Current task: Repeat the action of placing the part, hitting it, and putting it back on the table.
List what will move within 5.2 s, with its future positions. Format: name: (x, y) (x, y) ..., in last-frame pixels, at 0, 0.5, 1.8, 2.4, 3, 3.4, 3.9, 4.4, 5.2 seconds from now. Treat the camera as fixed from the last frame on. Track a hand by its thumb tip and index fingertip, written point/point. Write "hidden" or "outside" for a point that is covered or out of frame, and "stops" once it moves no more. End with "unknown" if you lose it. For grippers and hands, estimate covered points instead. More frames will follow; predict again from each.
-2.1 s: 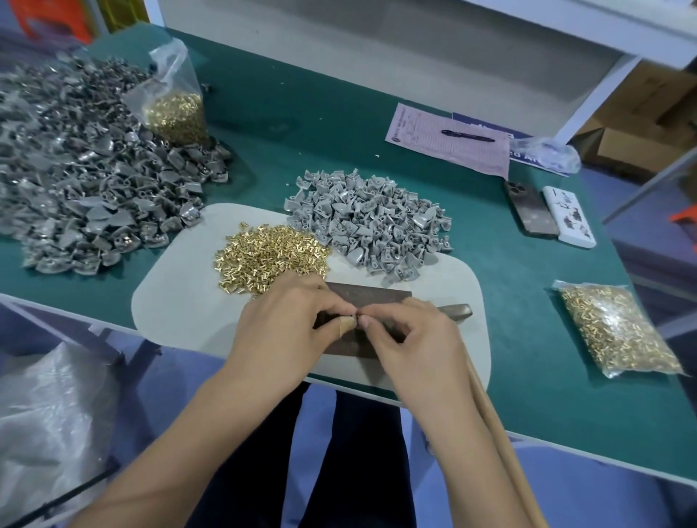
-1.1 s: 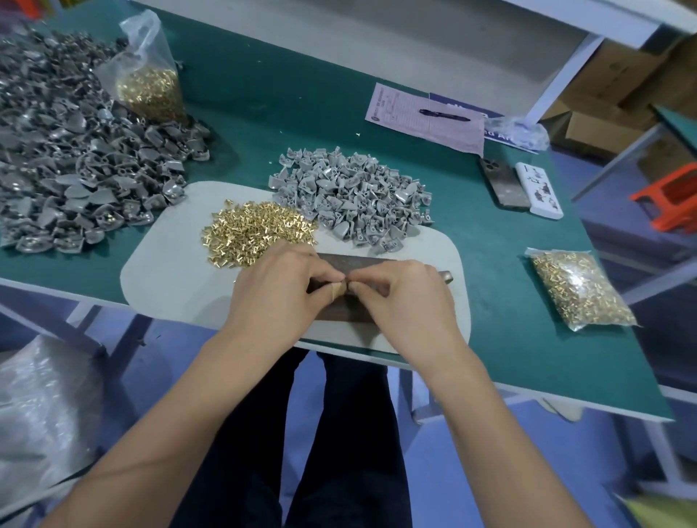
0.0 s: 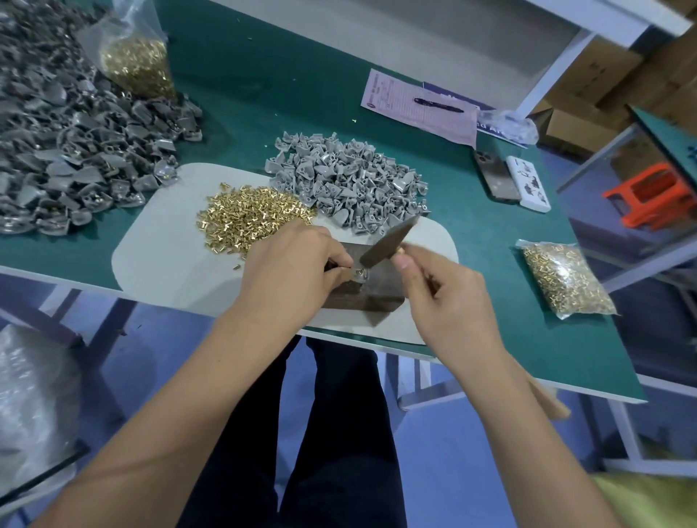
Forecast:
hammer with wooden handle: (429, 282) (446, 269) (479, 352) stops
small grey part: (359, 275) (360, 275) (327, 250) (129, 246) (111, 211) hidden hidden hidden hidden
left hand: (353, 264)/(352, 256) (357, 263)/(353, 258) (318, 254)/(318, 252) (118, 254)/(121, 246) (113, 223)/(110, 216) (210, 245)/(217, 234) (239, 214)/(242, 223) (348, 228)/(354, 251) (343, 211)/(345, 195)
right hand: (407, 254)/(395, 244) (426, 253)/(415, 239) (345, 260)/(339, 239) (125, 232)/(128, 237) (123, 197)/(122, 213) (262, 210)/(252, 206) (298, 218)/(293, 209) (362, 238)/(357, 236) (396, 251)/(393, 250)

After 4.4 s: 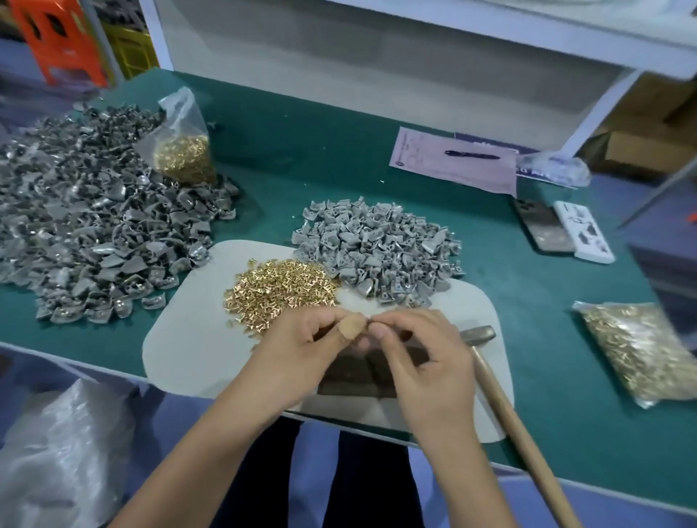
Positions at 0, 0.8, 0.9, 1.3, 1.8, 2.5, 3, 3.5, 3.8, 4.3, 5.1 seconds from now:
hammer with wooden handle: (525, 449) (525, 449) (525, 449) (525, 449) (525, 449) (525, 449) (525, 449) (525, 449) (525, 449) (483, 373) (431, 410)
small grey part: hidden hidden (371, 281) (373, 322) (367, 362) (357, 357) (356, 356) (354, 356) (353, 354) (361, 358) (356, 364)
left hand: (363, 316)/(372, 339) (367, 283)/(369, 265) (370, 282)/(378, 261) (379, 326)/(385, 309) (360, 360)/(361, 355) (353, 356)/(355, 348) (349, 353)/(351, 343) (349, 353)/(352, 346) (349, 350)/(351, 344) (354, 351)/(353, 346) (356, 357)/(357, 343)
right hand: (379, 326)/(375, 322) (422, 332)/(418, 331) (422, 332)/(419, 330) (420, 333)/(417, 331) (391, 357)/(385, 353) (361, 351)/(357, 355) (360, 349)/(359, 350) (367, 356)/(361, 365) (362, 349)/(359, 360) (473, 376)/(491, 369) (407, 362)/(400, 349)

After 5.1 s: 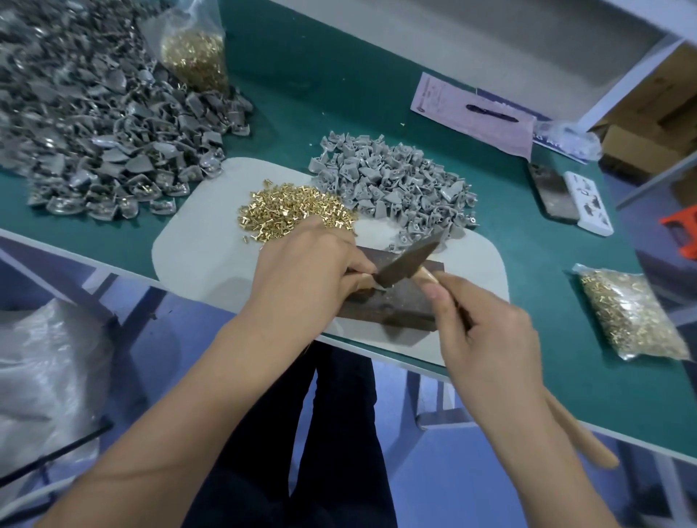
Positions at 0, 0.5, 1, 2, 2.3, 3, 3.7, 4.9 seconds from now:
hammer with wooden handle: (468, 321) (480, 313) (492, 309) (529, 384) stops
small grey part: (380, 286) (382, 283) (383, 284) (155, 216) hidden hidden hidden hidden
left hand: (382, 279)/(381, 267) (382, 277)/(380, 270) (380, 276)/(378, 268) (147, 221)/(141, 214) (165, 233)/(164, 220) (273, 226)/(265, 228) (353, 209)/(355, 219) (427, 246)/(429, 242)
right hand: (441, 281)/(428, 275) (447, 265)/(444, 248) (498, 320)/(489, 294) (165, 206)/(167, 208) (202, 182)/(197, 187) (349, 211)/(340, 208) (359, 224)/(360, 217) (463, 258)/(467, 257)

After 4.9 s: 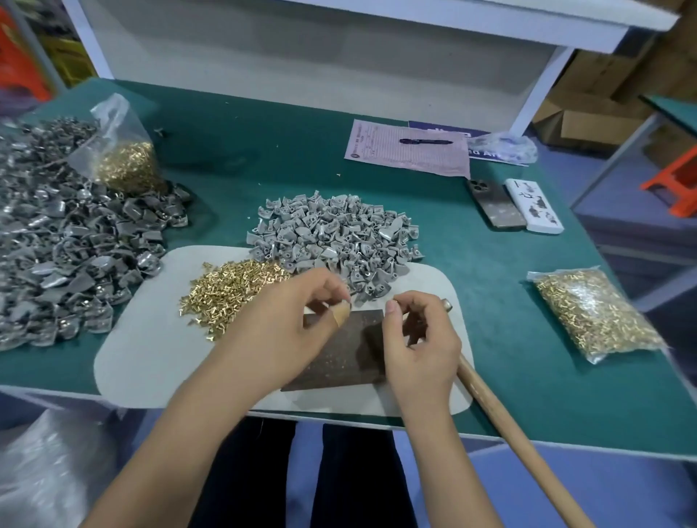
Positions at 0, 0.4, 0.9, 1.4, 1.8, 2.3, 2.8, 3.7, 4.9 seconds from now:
hammer with wooden handle: (507, 428) (507, 428) (507, 428) (507, 428) (507, 428) (507, 428) (507, 428) (435, 357) (431, 393)
small grey part: (346, 304) (336, 322) (331, 348) (324, 345) (322, 345) (320, 343) (330, 346) (333, 348) (329, 356)
left hand: (347, 306)/(346, 302) (342, 324)/(336, 321) (326, 346)/(319, 341) (324, 344)/(321, 338) (317, 345)/(321, 338) (318, 345)/(319, 340) (321, 341)/(320, 340) (330, 341)/(325, 335) (327, 344)/(328, 335)
right hand: (395, 304)/(395, 303) (394, 307)/(392, 305) (345, 339)/(340, 339) (335, 345)/(332, 346) (333, 348)/(328, 354) (328, 338)/(328, 348) (351, 327)/(348, 321) (390, 329)/(385, 303) (367, 355)/(361, 332)

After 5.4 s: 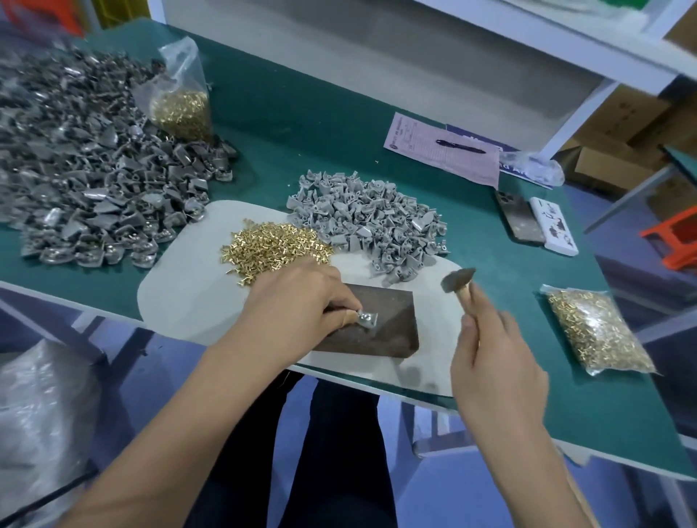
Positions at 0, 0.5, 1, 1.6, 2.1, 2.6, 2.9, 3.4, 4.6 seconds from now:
hammer with wooden handle: (479, 327) (458, 354) stops
small grey part: (367, 320) (293, 296) (157, 263) hidden hidden hidden hidden hidden hidden
small grey part: hidden hidden hidden hidden hidden hidden (387, 276) (391, 301) (366, 309)
left hand: (364, 311)/(367, 302) (282, 301)/(284, 297) (141, 267)/(143, 267) (145, 253)/(142, 252) (209, 252)/(206, 253) (377, 256)/(376, 247) (386, 274)/(383, 263) (380, 304)/(386, 299) (365, 313)/(371, 305)
right hand: (471, 322)/(469, 289) (341, 300)/(334, 296) (228, 269)/(224, 264) (221, 245)/(226, 252) (265, 235)/(262, 240) (434, 270)/(432, 261) (446, 286)/(445, 280) (418, 294)/(412, 293) (373, 305)/(373, 308)

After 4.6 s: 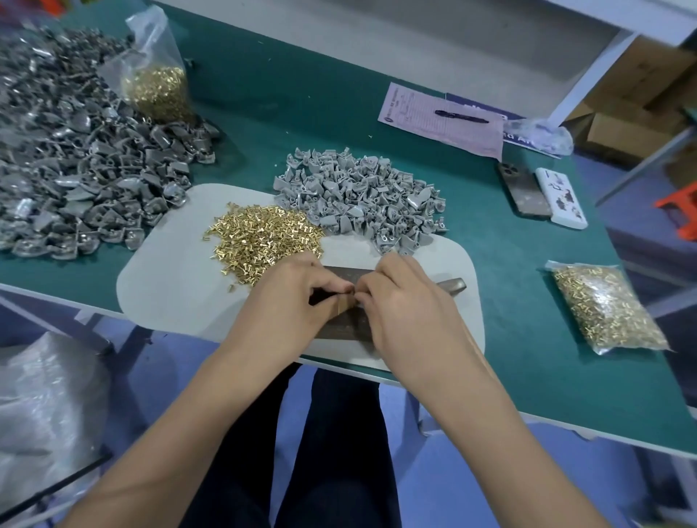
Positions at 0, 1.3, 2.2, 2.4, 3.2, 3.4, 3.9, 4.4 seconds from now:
hammer with wooden handle: (452, 287) (488, 374) (461, 369) (469, 362) (439, 344) (449, 329) (473, 315) (454, 345)
right hand: (362, 290)/(364, 292) (448, 320)/(465, 321) (402, 310)/(396, 304) (408, 298)/(401, 290) (405, 307)/(398, 299) (428, 297)/(417, 281) (452, 285)/(441, 266) (416, 301)/(410, 284)

